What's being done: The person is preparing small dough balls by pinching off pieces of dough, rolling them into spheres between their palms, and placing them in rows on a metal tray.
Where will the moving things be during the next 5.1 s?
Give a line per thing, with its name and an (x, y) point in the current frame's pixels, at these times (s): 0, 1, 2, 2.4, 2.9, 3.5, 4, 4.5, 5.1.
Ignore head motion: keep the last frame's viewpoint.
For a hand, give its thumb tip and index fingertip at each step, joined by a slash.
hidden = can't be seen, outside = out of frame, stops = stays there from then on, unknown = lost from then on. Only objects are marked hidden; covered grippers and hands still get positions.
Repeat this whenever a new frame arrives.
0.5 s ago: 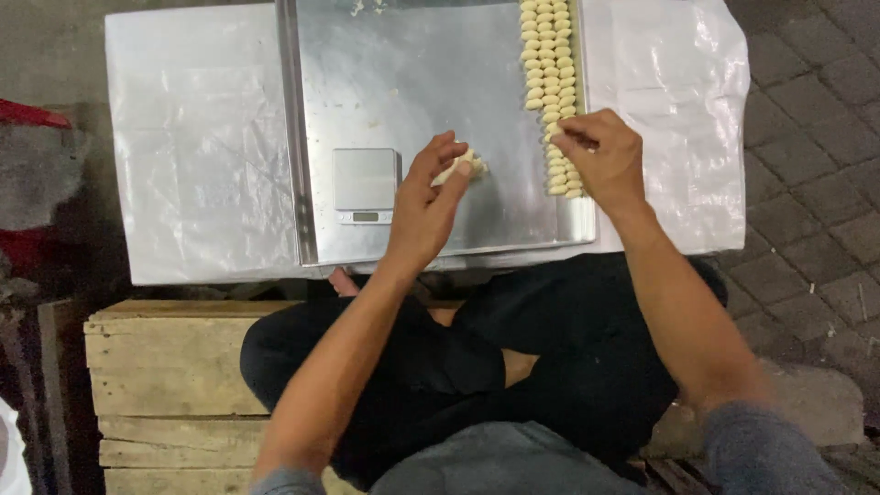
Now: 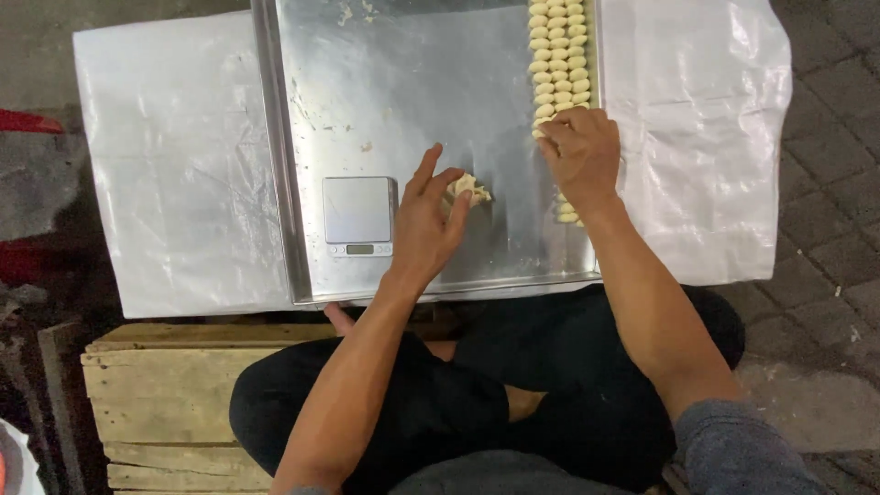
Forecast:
large pale yellow dough lump: (467, 190) (462, 190) (452, 204) (432, 144) (435, 151) (434, 183) (422, 132) (459, 188) (481, 205)
left hand: (468, 194)/(459, 174) (457, 220)/(440, 172) (483, 315)/(471, 290) (488, 300)/(476, 277) (489, 297)/(483, 279) (491, 292)/(480, 283) (492, 301)/(481, 279) (494, 294)/(491, 291) (491, 292)/(493, 293)
right hand: (544, 137)/(550, 132) (478, 190)/(476, 172) (421, 231)/(436, 177) (393, 100)/(435, 46) (398, 140)/(415, 92) (403, 191)/(429, 136) (382, 67)/(394, 18) (428, 197)/(438, 177) (484, 202)/(471, 189)

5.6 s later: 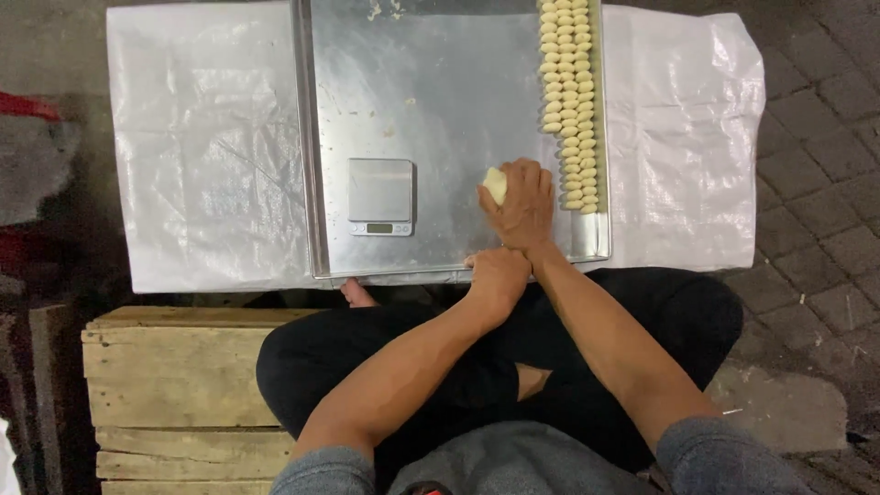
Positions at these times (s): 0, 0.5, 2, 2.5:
right hand: (480, 182)/(503, 165) (485, 190)/(479, 170) (480, 175)/(489, 146) (487, 178)/(488, 160)

